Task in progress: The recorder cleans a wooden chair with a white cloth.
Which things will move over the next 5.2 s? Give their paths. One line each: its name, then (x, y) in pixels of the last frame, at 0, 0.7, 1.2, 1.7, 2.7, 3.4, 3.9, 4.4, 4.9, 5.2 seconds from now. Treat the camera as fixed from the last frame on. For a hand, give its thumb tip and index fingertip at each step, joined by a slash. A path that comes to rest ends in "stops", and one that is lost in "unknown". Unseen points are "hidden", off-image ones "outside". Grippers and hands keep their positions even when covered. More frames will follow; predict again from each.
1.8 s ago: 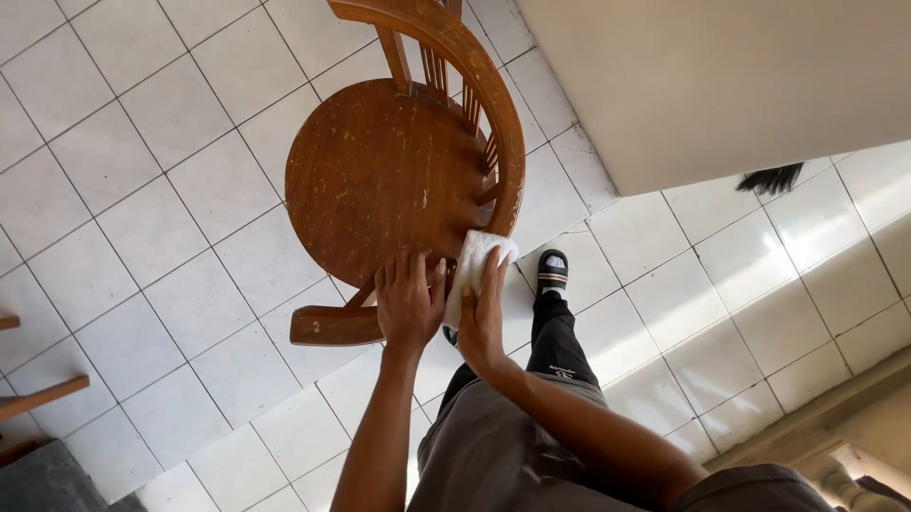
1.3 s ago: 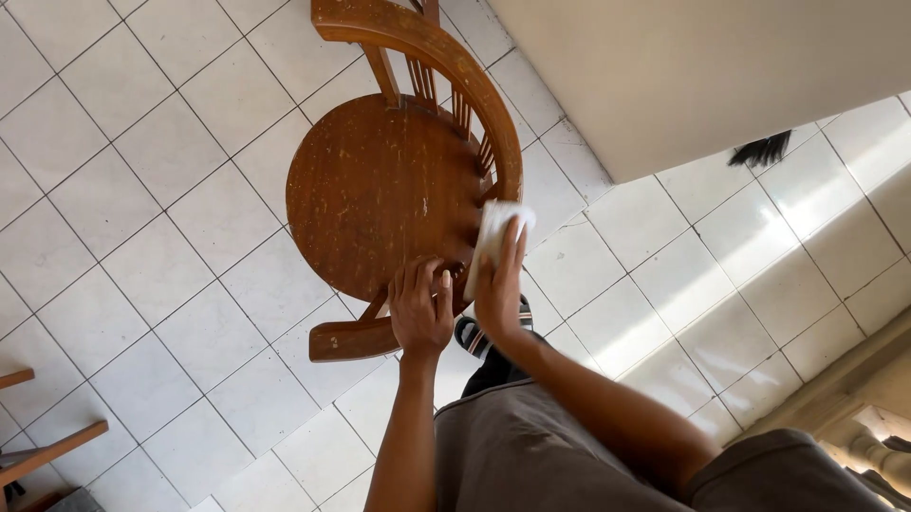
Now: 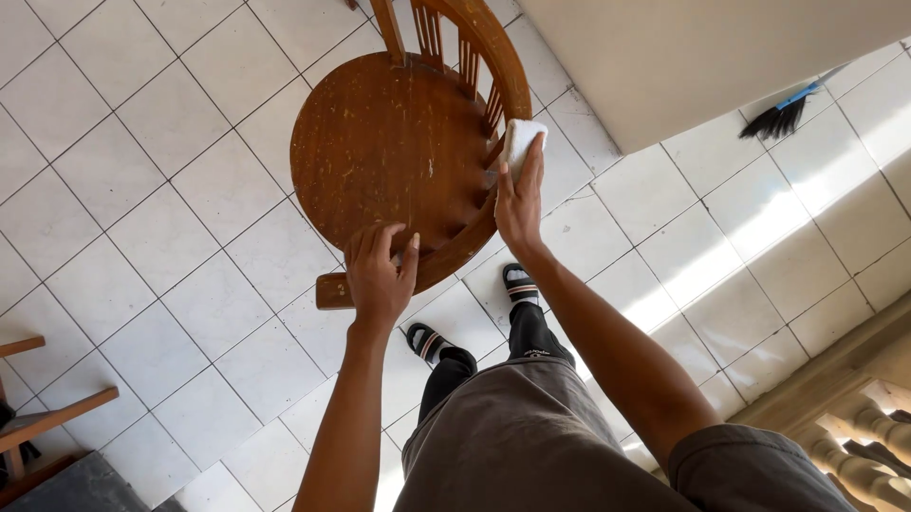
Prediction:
wooden chair with curved slatted backrest: (407, 154) (377, 175) (381, 171) (409, 138) (426, 162) (416, 170) (411, 154) (425, 131) (422, 117) (405, 117)
white cloth: (522, 145) (492, 210) (512, 179) (458, 257) (487, 236) (420, 292) (445, 265) (474, 244) (459, 264) (511, 193)
left hand: (416, 238)/(402, 229) (377, 254)/(366, 246) (386, 267)/(377, 254) (391, 268)/(394, 251) (393, 275)/(410, 252) (389, 268)/(409, 260) (387, 268)/(411, 254) (393, 264)/(409, 246) (394, 255)/(402, 239) (395, 260)/(400, 238)
right hand: (500, 165)/(537, 135) (462, 219)/(509, 199) (477, 188)/(524, 169) (408, 253)/(477, 253) (488, 250)/(512, 236) (423, 325)/(442, 295) (447, 302)/(471, 267) (472, 255)/(498, 253) (437, 252)/(482, 262) (495, 179)/(539, 196)

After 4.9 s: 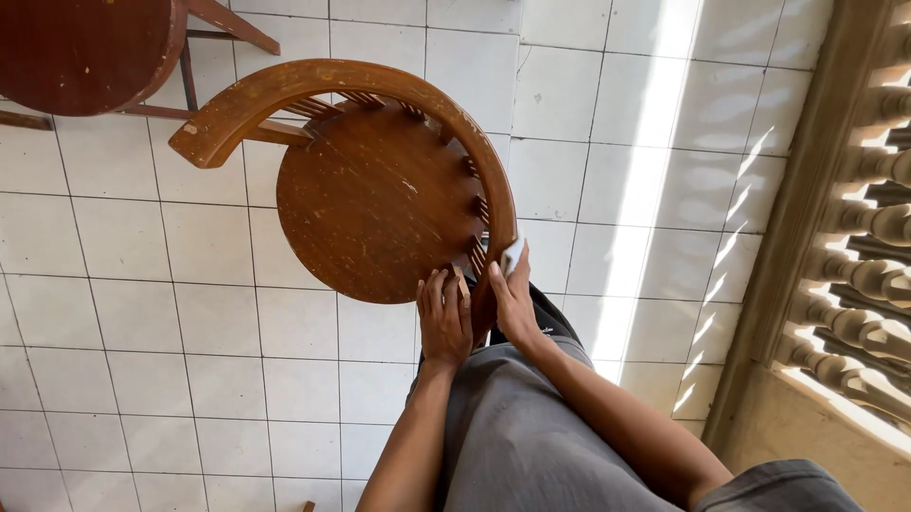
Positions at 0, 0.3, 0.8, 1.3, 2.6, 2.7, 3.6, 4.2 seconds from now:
wooden chair with curved slatted backrest: (379, 188) (370, 204) (364, 211) (338, 182) (354, 227) (351, 226) (351, 209) (340, 259)
white cloth: (511, 256) (491, 169) (481, 207) (484, 180) (295, 78) (307, 58) (390, 51) (379, 139)
left hand: (465, 296)/(456, 276) (470, 300)/(455, 280) (452, 283)/(442, 268) (454, 173)/(422, 165) (444, 270)/(438, 285) (441, 270)/(436, 285) (424, 269)/(431, 287) (429, 329)/(414, 332)
right hand: (491, 268)/(522, 234) (474, 176)/(511, 144) (488, 269)/(464, 234) (533, 230)/(494, 226) (328, 98)/(266, 54) (334, 93)/(283, 41) (391, 96)/(383, 51) (384, 183)/(371, 141)

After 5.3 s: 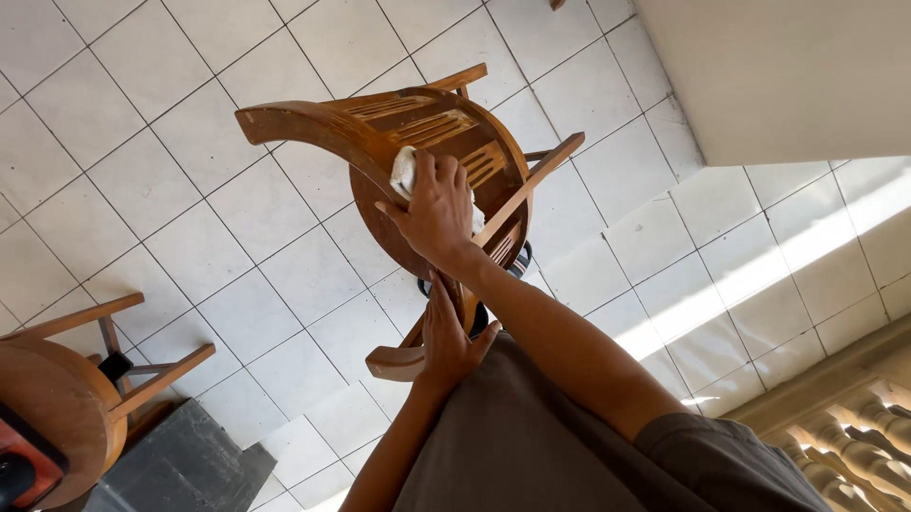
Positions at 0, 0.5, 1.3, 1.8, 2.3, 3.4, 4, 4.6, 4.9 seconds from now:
wooden chair with curved slatted backrest: (427, 185) (406, 163) (401, 123) (349, 64) (303, 43) (229, 19) outside (280, 9) outside
white cloth: (413, 175) (492, 163) (459, 220) (395, 161) (319, 119) (378, 94) (273, 31) (363, 85) (377, 85)
left hand: (493, 320)/(436, 271) (446, 237)/(374, 215) (362, 119)/(292, 133) (277, 44)/(210, 63) (201, 5)/(148, 21) (233, 68)/(211, 31) (259, 42)/(225, 9) (304, 23)/outside (305, 17)/outside
right hand: (378, 206)/(418, 152) (494, 165)/(497, 152) (425, 256)/(463, 188) (364, 191)/(391, 133) (283, 148)/(318, 94) (345, 110)/(382, 84) (283, 71)/(284, 31) (353, 133)/(364, 83) (356, 132)/(365, 80)

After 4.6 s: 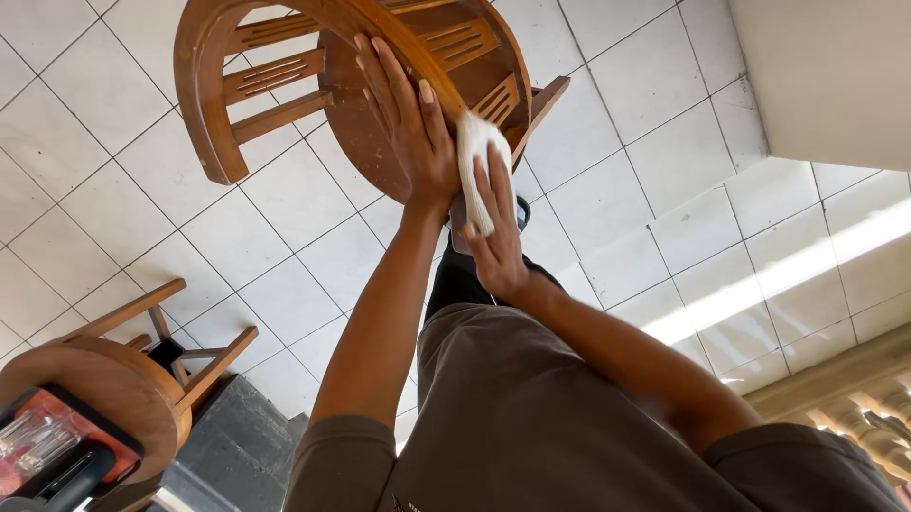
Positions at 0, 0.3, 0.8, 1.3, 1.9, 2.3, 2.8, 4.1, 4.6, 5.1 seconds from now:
wooden chair with curved slatted backrest: (391, 78) (410, 62) (408, 63) (378, 64) (388, 63) (412, 40) (454, 4) outside outside outside
white cloth: (481, 164) (495, 161) (472, 170) (454, 222) (482, 172) (476, 188) (495, 177) (505, 116) (476, 134) (477, 127)
left hand: (419, 95)/(375, 51) (420, 88)/(378, 45) (393, 110)/(352, 62) (368, 122)/(331, 78) (404, 136)/(417, 112) (425, 124)/(428, 105) (466, 90)/(467, 72) (479, 82)/(481, 62) (446, 101)/(451, 82) (441, 108)/(447, 87)
right hand: (471, 219)/(479, 157) (473, 218)/(478, 151) (477, 220)/(461, 169) (468, 259)/(450, 220) (483, 189)/(466, 171) (473, 208)/(462, 198) (493, 182)/(494, 169) (515, 124)/(505, 113) (484, 139)/(478, 128) (492, 149)/(479, 123)

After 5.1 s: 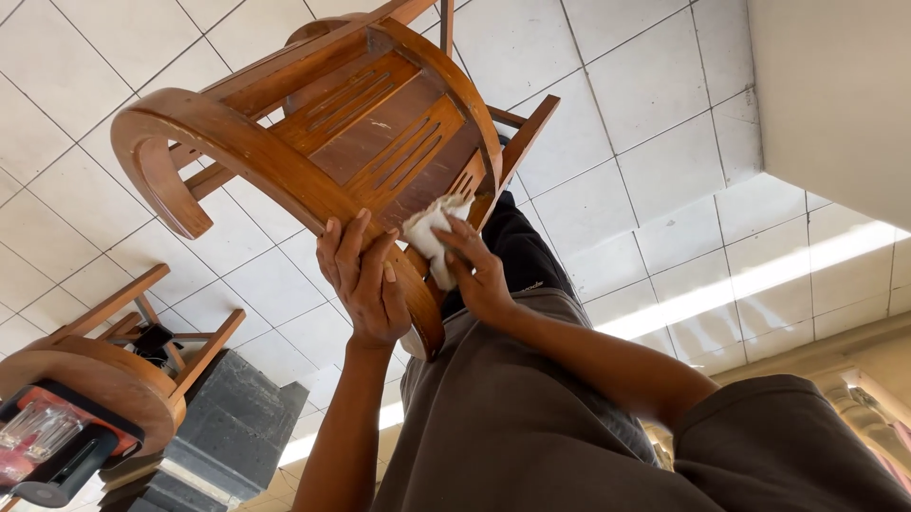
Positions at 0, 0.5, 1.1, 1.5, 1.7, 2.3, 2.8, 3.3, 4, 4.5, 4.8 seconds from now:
wooden chair with curved slatted backrest: (363, 131) (377, 128) (395, 134) (395, 136) (388, 134) (367, 142) (343, 127) (323, 118) (313, 135) (314, 136) (304, 137)
white cloth: (436, 232) (450, 198) (478, 164) (460, 193) (466, 185) (441, 231) (389, 173) (372, 177) (428, 107) (423, 115) (374, 165)
left hand: (386, 266)/(396, 230) (401, 259)/(408, 222) (404, 260)/(411, 223) (407, 258)/(415, 222) (406, 257)/(416, 223) (393, 249)/(341, 208) (381, 204)/(340, 183) (350, 205)/(307, 168) (344, 210)/(304, 169) (344, 214)/(306, 175) (341, 217)/(298, 172)
right hand: (450, 254)/(437, 228) (454, 219)/(446, 182) (461, 189)/(451, 157) (466, 218)/(460, 186) (470, 212)/(469, 177) (453, 265)/(439, 235) (420, 189)/(404, 166) (391, 205)/(375, 186) (428, 133)/(409, 100) (417, 134)/(399, 105) (386, 203)/(365, 170)

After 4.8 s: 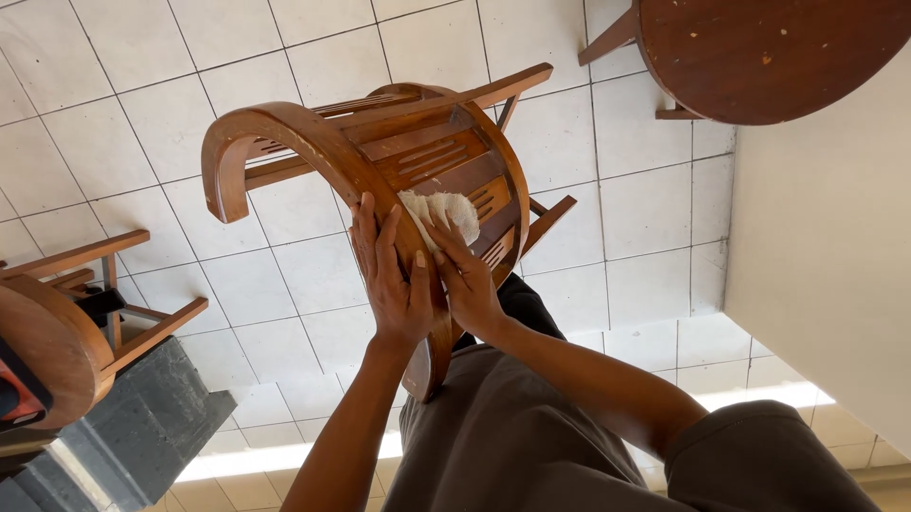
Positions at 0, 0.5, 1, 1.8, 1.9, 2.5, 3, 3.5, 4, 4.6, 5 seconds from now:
wooden chair with curved slatted backrest: (410, 182) (386, 190) (325, 196) (369, 189) (375, 185) (390, 156) (399, 144) (418, 136) (410, 137) (399, 144) (395, 140)
white cloth: (441, 216) (419, 219) (419, 213) (501, 203) (499, 184) (440, 142) (428, 148) (427, 150) (434, 141) (450, 142) (446, 142)
left hand: (415, 253)/(393, 207) (385, 263)/(364, 217) (375, 259)/(326, 215) (410, 218)/(375, 191) (418, 211)/(371, 182) (474, 186)/(375, 155) (449, 184)/(377, 156) (453, 182)/(381, 152) (453, 177)/(381, 149) (448, 183)/(380, 153) (446, 182)/(381, 153)
right hand: (441, 251)/(431, 218) (411, 260)/(398, 224) (414, 242)/(408, 204) (510, 195)/(511, 194) (499, 169)/(500, 169) (455, 171)/(429, 150) (444, 173)/(432, 150) (438, 175)/(426, 160) (447, 162)/(432, 143) (448, 155)/(455, 144) (446, 152)/(437, 125)

